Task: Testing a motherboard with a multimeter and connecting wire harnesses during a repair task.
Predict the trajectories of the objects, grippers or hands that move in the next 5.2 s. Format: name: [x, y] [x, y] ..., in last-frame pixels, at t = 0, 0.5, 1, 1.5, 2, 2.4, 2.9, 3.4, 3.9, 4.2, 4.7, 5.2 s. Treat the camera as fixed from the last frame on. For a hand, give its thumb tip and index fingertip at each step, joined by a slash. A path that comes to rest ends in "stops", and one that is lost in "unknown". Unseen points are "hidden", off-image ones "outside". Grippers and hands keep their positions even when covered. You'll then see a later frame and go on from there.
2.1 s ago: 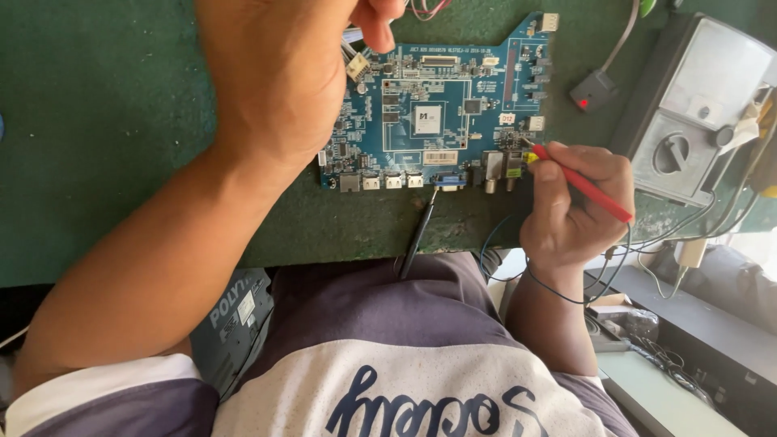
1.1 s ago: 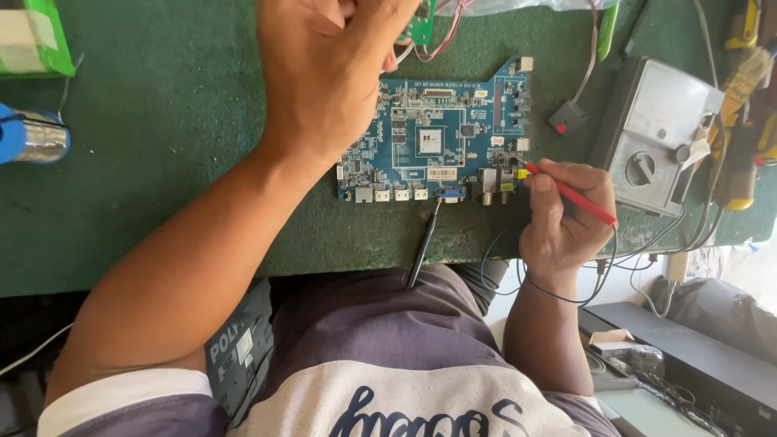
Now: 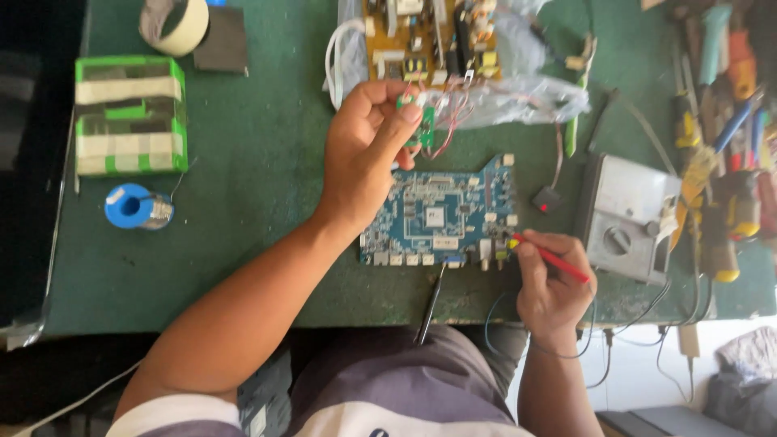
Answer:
red multimeter probe: [551, 259] [554, 255] [554, 255] [554, 255] [550, 254] [551, 253] [482, 268] [448, 248] stops
small green button board with wires: [421, 121] [428, 138] [421, 122] [422, 125] [420, 126] [425, 131] [419, 125] [417, 115] stops
left hand: [411, 109]/[413, 95] [424, 128]/[419, 110] [415, 113]/[412, 96] [412, 123]/[412, 100] [404, 124]/[405, 103] [410, 124]/[416, 103] [405, 115]/[415, 110] [400, 110]/[403, 75] [401, 109]/[402, 92] [399, 109]/[402, 91] [404, 103]/[402, 87] [398, 103]/[399, 92]
right hand: [530, 239]/[529, 236] [526, 236]/[526, 232] [530, 236]/[528, 231] [530, 236]/[528, 231] [528, 239]/[528, 235] [527, 238]/[531, 234] [455, 270]/[461, 246] [414, 274]/[433, 235] [414, 276]/[435, 236] [414, 274]/[434, 232] [416, 273]/[435, 223] [415, 275]/[435, 237]

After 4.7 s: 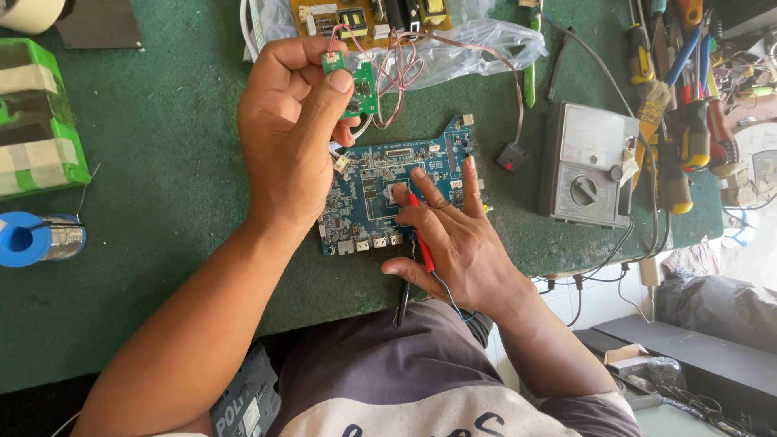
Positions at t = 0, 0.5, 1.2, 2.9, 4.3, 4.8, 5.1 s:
red multimeter probe: [420, 234] [421, 236] [418, 235] [615, 302] hidden [528, 235] [527, 227]
small green button board with wires: [357, 87] [352, 90] [346, 96] [307, 95] [350, 100] [279, 73] [292, 63]
left hand: [341, 78]/[336, 57] [333, 80]/[333, 64] [328, 79]/[330, 86] [279, 106]/[296, 104] [335, 89]/[329, 73] [257, 58]/[251, 39] [268, 49]/[266, 31]
right hand: [385, 267]/[398, 208] [383, 268]/[400, 224] [383, 266]/[398, 225] [589, 275]/[588, 278] [757, 380]/[709, 325] [571, 265]/[523, 221] [575, 246]/[523, 216]

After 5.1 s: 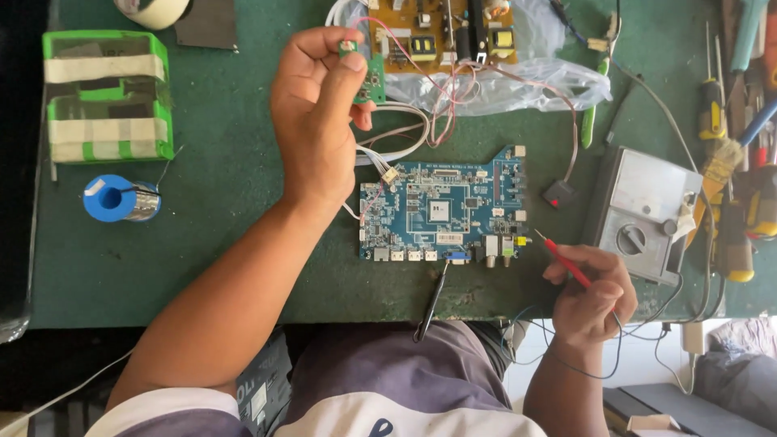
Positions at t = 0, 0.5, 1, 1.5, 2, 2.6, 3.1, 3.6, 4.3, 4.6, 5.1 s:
red multimeter probe: [567, 263] [564, 264] [560, 262] [555, 265] [567, 233] [476, 161] [474, 156] [489, 163] stops
small green button board with wires: [370, 76] [380, 101] [386, 110] [393, 115] [397, 103] [358, 112] [360, 137] [372, 134] hidden hidden hidden
left hand: [353, 62]/[353, 46] [369, 77]/[370, 49] [372, 88]/[368, 106] [375, 98]/[358, 128] [385, 80]/[396, 72] [381, 130]/[388, 109] [388, 146]/[381, 134] [392, 144]/[391, 144] stops
right hand: [616, 290]/[564, 252] [602, 282]/[558, 250] [600, 278]/[556, 248] [588, 280]/[549, 249] [542, 221]/[545, 211] [454, 166]/[447, 147] [440, 179]/[450, 141] [451, 194]/[464, 144] [452, 184]/[471, 150] stops

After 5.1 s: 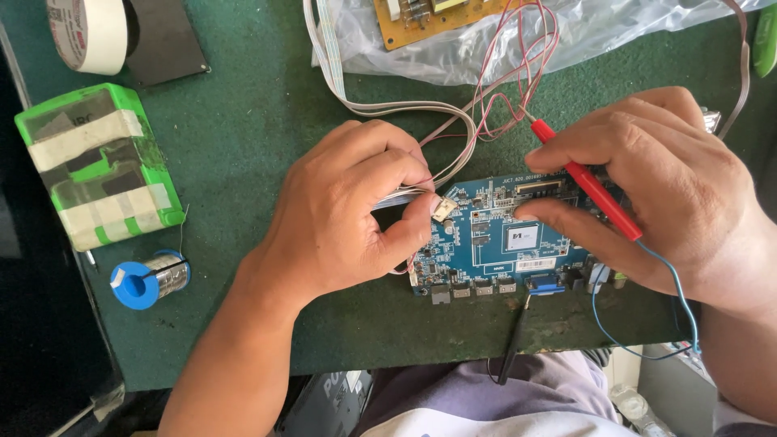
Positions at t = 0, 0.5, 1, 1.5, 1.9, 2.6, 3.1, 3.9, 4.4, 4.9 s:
red multimeter probe: [585, 180] [585, 179] [582, 177] [579, 174] [570, 174] [524, 233] [528, 260] [510, 246] [498, 243] [498, 244]
left hand: [423, 188]/[418, 193] [424, 188]/[419, 192] [425, 186]/[420, 191] [425, 185]/[419, 187] [426, 183]/[418, 186] [422, 182]/[410, 181] [415, 200]/[415, 185] [416, 188]/[399, 185] stops
right hand: [522, 220]/[546, 165] [521, 219]/[547, 163] [520, 221]/[545, 160] [520, 217]/[545, 160] [520, 205]/[541, 155] [500, 230]/[494, 220] [515, 257]/[511, 251] [484, 246]/[486, 237] [478, 249]/[471, 237] [477, 251]/[473, 236]

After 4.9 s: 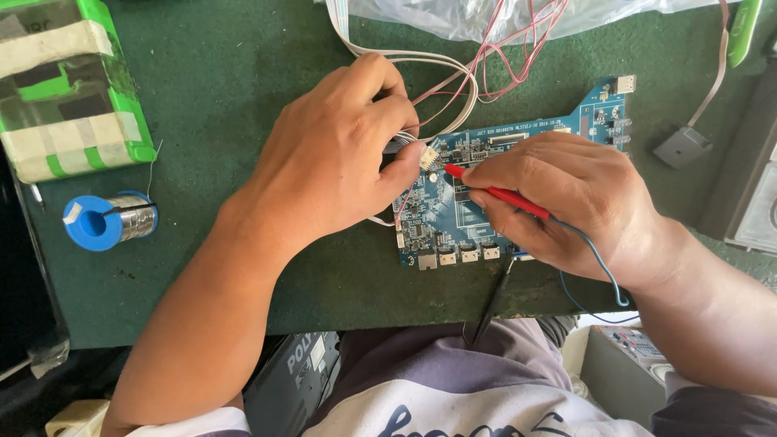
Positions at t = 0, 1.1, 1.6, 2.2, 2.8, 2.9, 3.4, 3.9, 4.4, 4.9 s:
red multimeter probe: [498, 192] [620, 118] [508, 190] [494, 186] stops
left hand: [413, 138]/[400, 136] [408, 168]/[423, 134] [403, 165]/[418, 142] stops
right hand: [476, 198]/[473, 183] [567, 110]/[575, 89] [474, 181]/[474, 174] [461, 178]/[460, 173] [462, 180]/[458, 175] [461, 181]/[461, 176] [466, 177]/[461, 175] [459, 182]/[458, 176] [463, 179]/[459, 177] [466, 182]/[460, 177]

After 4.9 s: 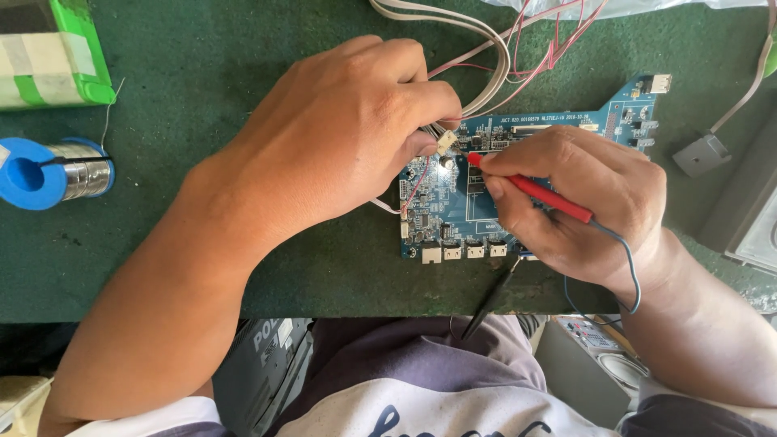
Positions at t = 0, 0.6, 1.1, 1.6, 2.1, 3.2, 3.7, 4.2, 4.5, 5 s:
red multimeter probe: [529, 187] [527, 185] [526, 187] [528, 192] [528, 188] [526, 182] [521, 194] [523, 203] [518, 200] [517, 202]
left hand: [421, 146]/[443, 121] [424, 146]/[444, 121] [426, 144]/[445, 128] [428, 153]/[448, 121] [429, 154]/[450, 119] [429, 151]/[439, 121] [445, 172]/[438, 134] [440, 167]/[452, 101] [436, 163]/[439, 108] [438, 157]/[430, 112]
right hand: [497, 173]/[490, 166] [493, 173]/[490, 166] [495, 170]/[488, 173] [498, 175]/[492, 174] [494, 176]/[489, 170] [494, 173]/[485, 170] [489, 193]/[482, 182] [488, 201]/[480, 186] [485, 194]/[478, 180] [481, 196]/[476, 180]

